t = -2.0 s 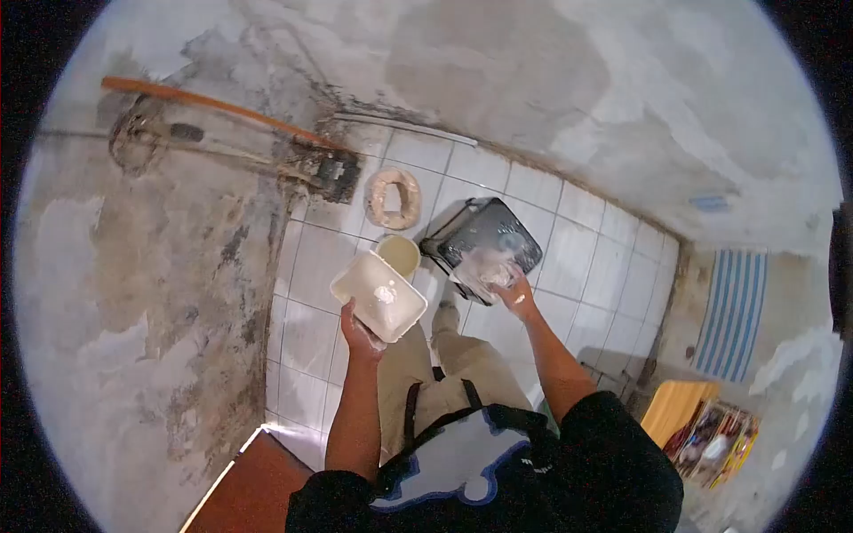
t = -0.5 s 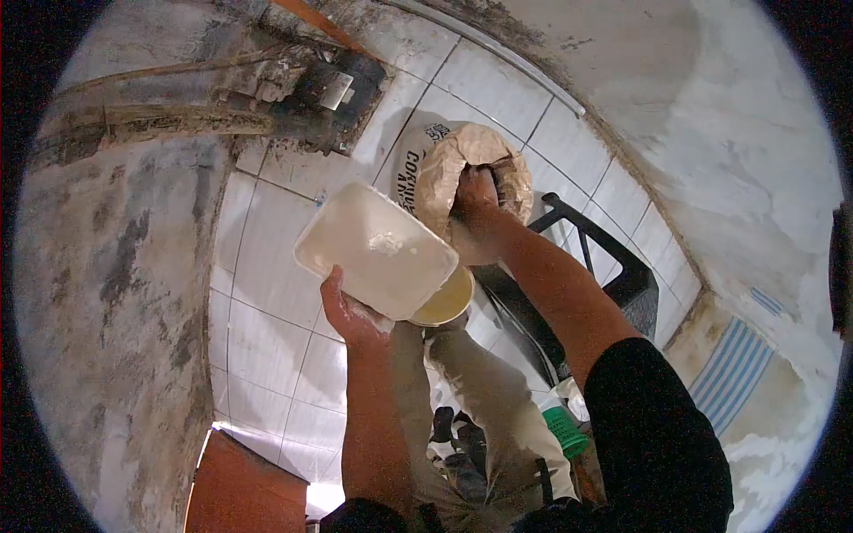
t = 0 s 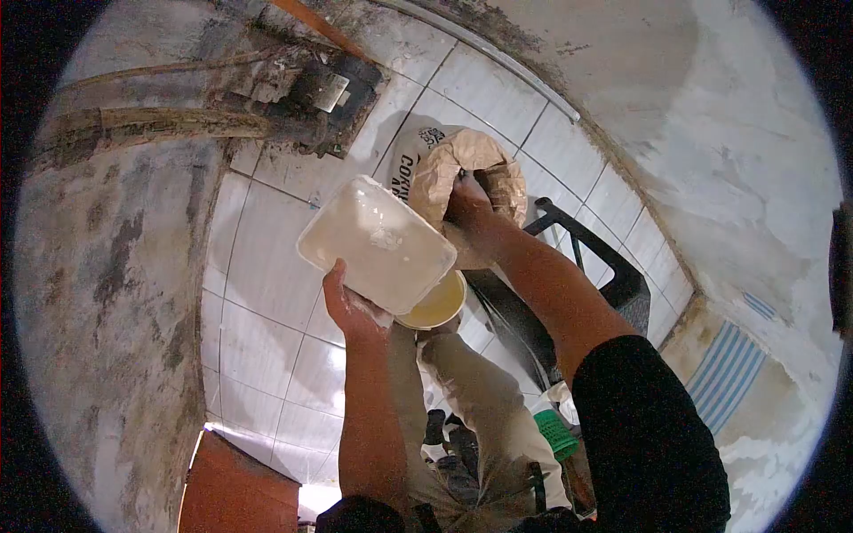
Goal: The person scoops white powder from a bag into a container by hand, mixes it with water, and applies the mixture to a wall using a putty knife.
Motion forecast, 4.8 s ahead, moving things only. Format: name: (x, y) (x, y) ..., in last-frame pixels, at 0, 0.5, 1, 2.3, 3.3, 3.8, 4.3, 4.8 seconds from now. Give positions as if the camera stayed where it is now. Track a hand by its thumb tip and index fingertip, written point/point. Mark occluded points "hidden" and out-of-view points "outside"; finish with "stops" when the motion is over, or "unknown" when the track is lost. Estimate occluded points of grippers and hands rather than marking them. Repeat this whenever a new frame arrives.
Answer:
white rectangular plastic tub: (377, 245) (375, 236) (370, 238) (382, 219) (371, 222) (367, 228) (358, 208) (363, 201)
left hand: (336, 263)/(350, 236) (336, 251)/(351, 227) (329, 255)/(345, 233) (343, 230)/(353, 211) (332, 234)/(345, 213) (330, 240)/(341, 220) (316, 222)/(330, 200) (323, 213)/(337, 193)
right hand: (431, 197)/(429, 177) (439, 199)/(439, 177) (445, 207)/(444, 197) (440, 194)/(436, 167) (426, 184)/(438, 169) (431, 179)/(439, 177) (446, 162)/(436, 159) (456, 161)/(437, 159)

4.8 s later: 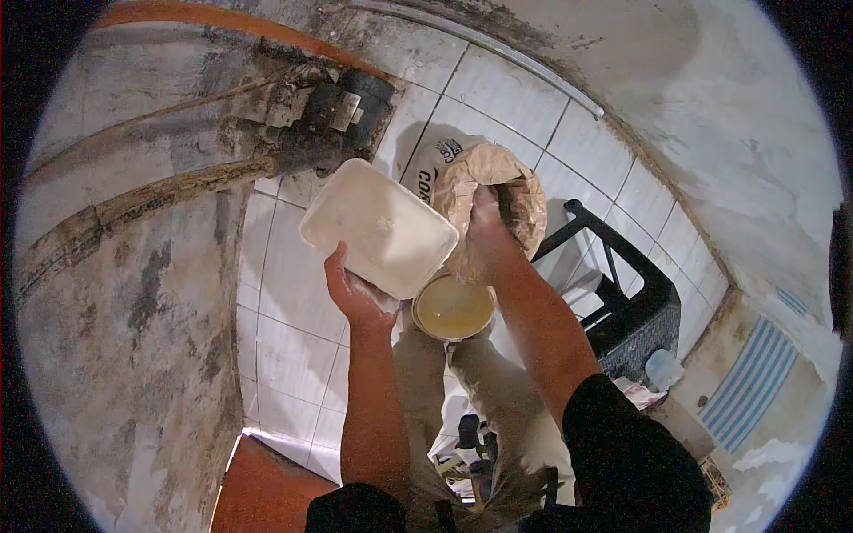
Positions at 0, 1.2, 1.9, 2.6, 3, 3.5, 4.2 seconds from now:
white rectangular plastic tub: (378, 229) (407, 273) (422, 277) (430, 274) (426, 286) (399, 290) (395, 282)
small clear plastic scoop cup: hidden (512, 239) (490, 297) (470, 304) (497, 322) (489, 210) (483, 208)
left hand: (338, 246)/(354, 221) (369, 284)/(391, 259) (388, 291)/(406, 257) (401, 286)/(421, 258) (397, 299)/(421, 270) (358, 308)/(378, 278) (354, 299)/(373, 268)
right hand: (477, 173)/(457, 172) (508, 263)/(529, 218) (483, 308)/(500, 262) (471, 344)/(448, 321) (487, 351)/(494, 315) (489, 224)/(476, 197) (493, 232)/(476, 207)

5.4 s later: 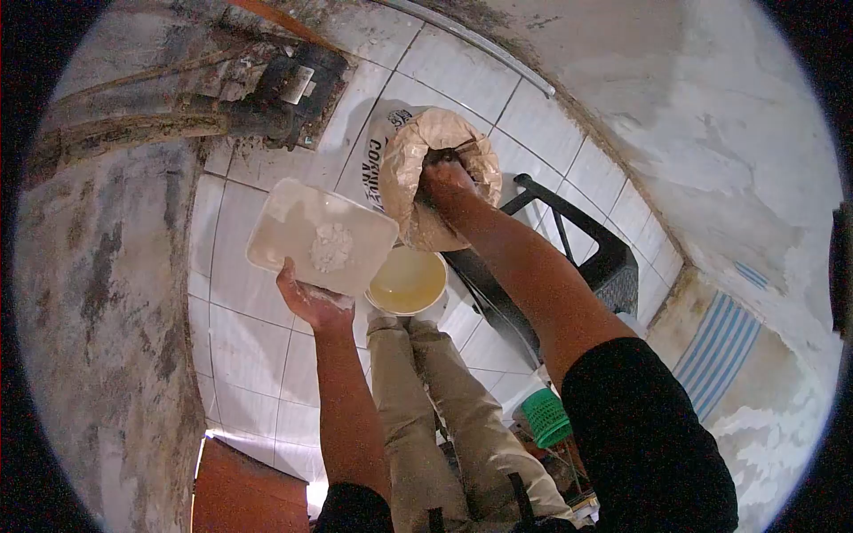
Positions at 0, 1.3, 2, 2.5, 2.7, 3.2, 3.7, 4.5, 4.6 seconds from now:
white rectangular plastic tub: (323, 237) (331, 236) (339, 245) (347, 265) (349, 266) (359, 241) (349, 246) (355, 274) (357, 281)
small clear plastic scoop cup: hidden hidden (430, 191) (429, 199) (439, 209) (423, 225) (424, 245) (450, 204) (431, 192)
left hand: (284, 259)/(297, 235) (291, 242)/(311, 221) (302, 257)/(318, 233) (308, 278)/(324, 250) (311, 281)/(329, 252) (324, 255)/(341, 224) (318, 263)/(337, 231) (322, 297)/(332, 263) (322, 302)/(332, 265)
right hand: (439, 190)/(432, 174) (397, 191)/(400, 166) (404, 169)/(393, 166) (440, 186)/(425, 178) (452, 199)/(438, 191) (429, 265)/(431, 212) (422, 294)/(424, 246) (436, 218)/(445, 186) (423, 208)/(419, 182)

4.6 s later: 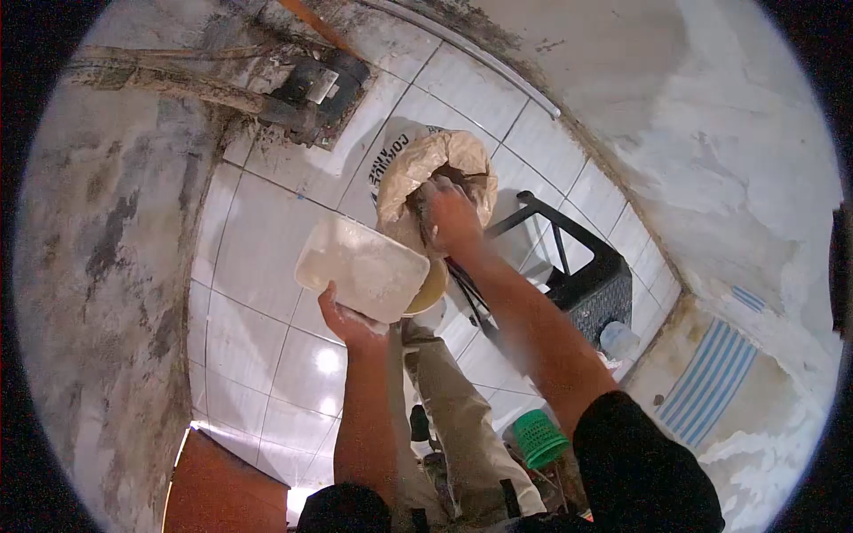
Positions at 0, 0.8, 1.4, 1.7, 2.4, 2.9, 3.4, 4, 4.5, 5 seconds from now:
white rectangular plastic tub: (363, 266) (329, 235) (346, 206) (358, 211) (361, 216) (386, 219) (390, 230) (416, 245) (454, 281) (534, 395)
small clear plastic scoop cup: (439, 193) hidden hidden (441, 182) (451, 197) (452, 217) (431, 249) (476, 277) (546, 325) (662, 393)
left hand: (328, 281)/(340, 251) (293, 246)/(312, 226) (309, 215)/(325, 196) (324, 218)/(339, 200) (328, 227)/(345, 207) (360, 222)/(377, 203) (364, 238)/(386, 216) (381, 242)/(406, 224) (416, 284)/(439, 254) (504, 418)/(512, 367)
right hand: (430, 208)/(428, 183) (399, 169)/(403, 159) (403, 186)/(395, 179) (422, 178)/(410, 173) (460, 200)/(458, 187) (451, 254)/(463, 214) (440, 275)/(439, 240) (456, 305)/(473, 272) (540, 368)/(581, 302) (674, 406)/(675, 373)

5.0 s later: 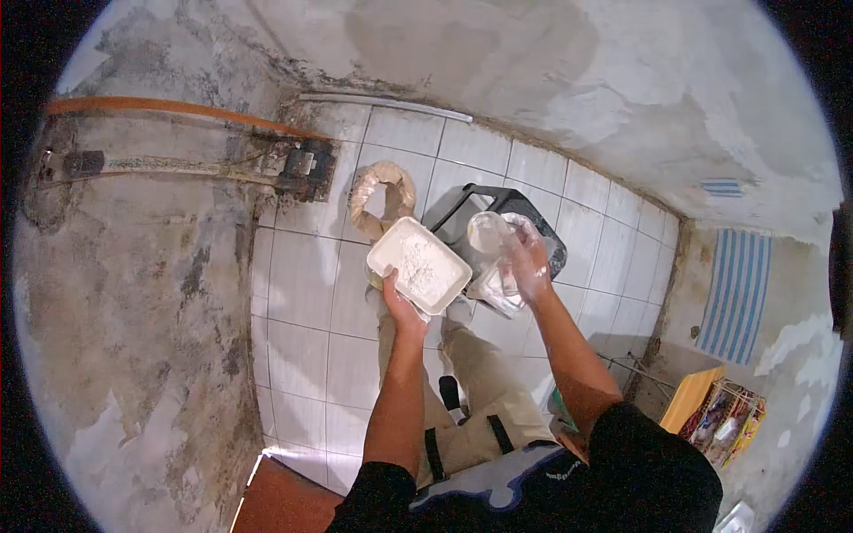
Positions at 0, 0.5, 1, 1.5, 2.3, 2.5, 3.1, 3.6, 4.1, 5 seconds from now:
white rectangular plastic tub: (418, 265) (440, 290) (462, 313) (475, 326) (442, 439) outside hidden hidden hidden hidden
plaster-covered red putty knife: (504, 282) (504, 282) (504, 282) (509, 281) (625, 296) hidden hidden hidden hidden hidden
left hand: (392, 271)/(405, 255) (418, 296)/(426, 277) (435, 319)/(446, 296) (450, 334)/(455, 310) (372, 483)/(411, 403) outside/(265, 519) unknown
right hand: (502, 237)/(502, 220) (495, 235)/(496, 218) (528, 273)/(532, 248) (523, 275)/(531, 270) (645, 321)/(630, 283) outside unknown

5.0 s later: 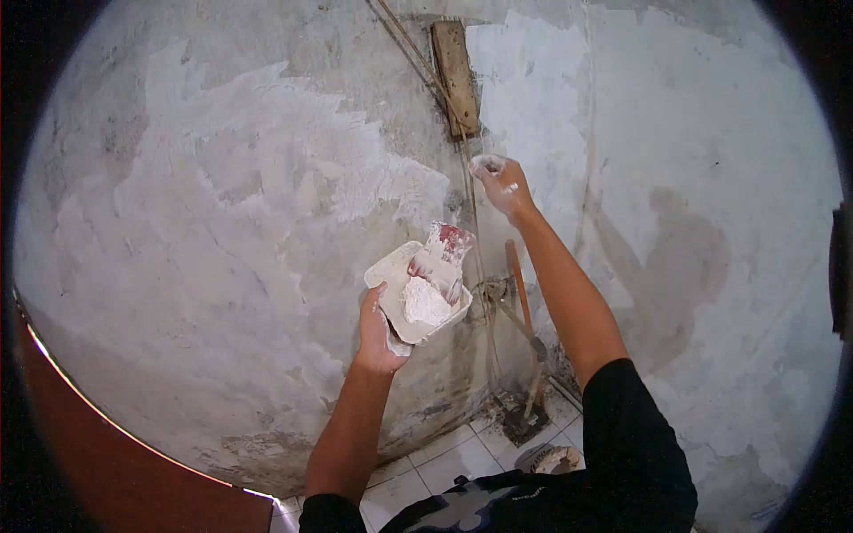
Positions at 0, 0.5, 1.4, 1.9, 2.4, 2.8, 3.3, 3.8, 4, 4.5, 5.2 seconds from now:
white rectangular plastic tub: (417, 293) (427, 286) (421, 293) (419, 288) (420, 292) (423, 298) (434, 307) (442, 315) (441, 316) (448, 327) (446, 332)
plaster-covered red putty knife: (443, 260) (450, 256) (443, 266) (442, 261) (435, 262) (438, 267) (443, 265) (446, 289) (453, 301) stops
thin tan cable: (464, 149) (461, 124) (397, 170) (364, 176) stops
left hand: (384, 282)/(410, 265) (398, 277)/(418, 263) (394, 283)/(415, 273) (391, 277)/(410, 268) (380, 286)/(405, 279) (385, 299)/(413, 285) (398, 301)/(424, 285) (410, 310)/(433, 296) (408, 310)/(432, 295) (414, 319)/(439, 305) (412, 324)/(440, 308)
right hand: (473, 168)/(473, 165) (469, 147)/(478, 146) (416, 201)/(416, 197) (426, 216)/(418, 203) (447, 258)/(447, 258) (453, 261)/(452, 264) (452, 266)/(467, 265) (458, 293)/(473, 295) (465, 302)/(480, 303) (470, 313)/(484, 311) (462, 314)/(475, 316)

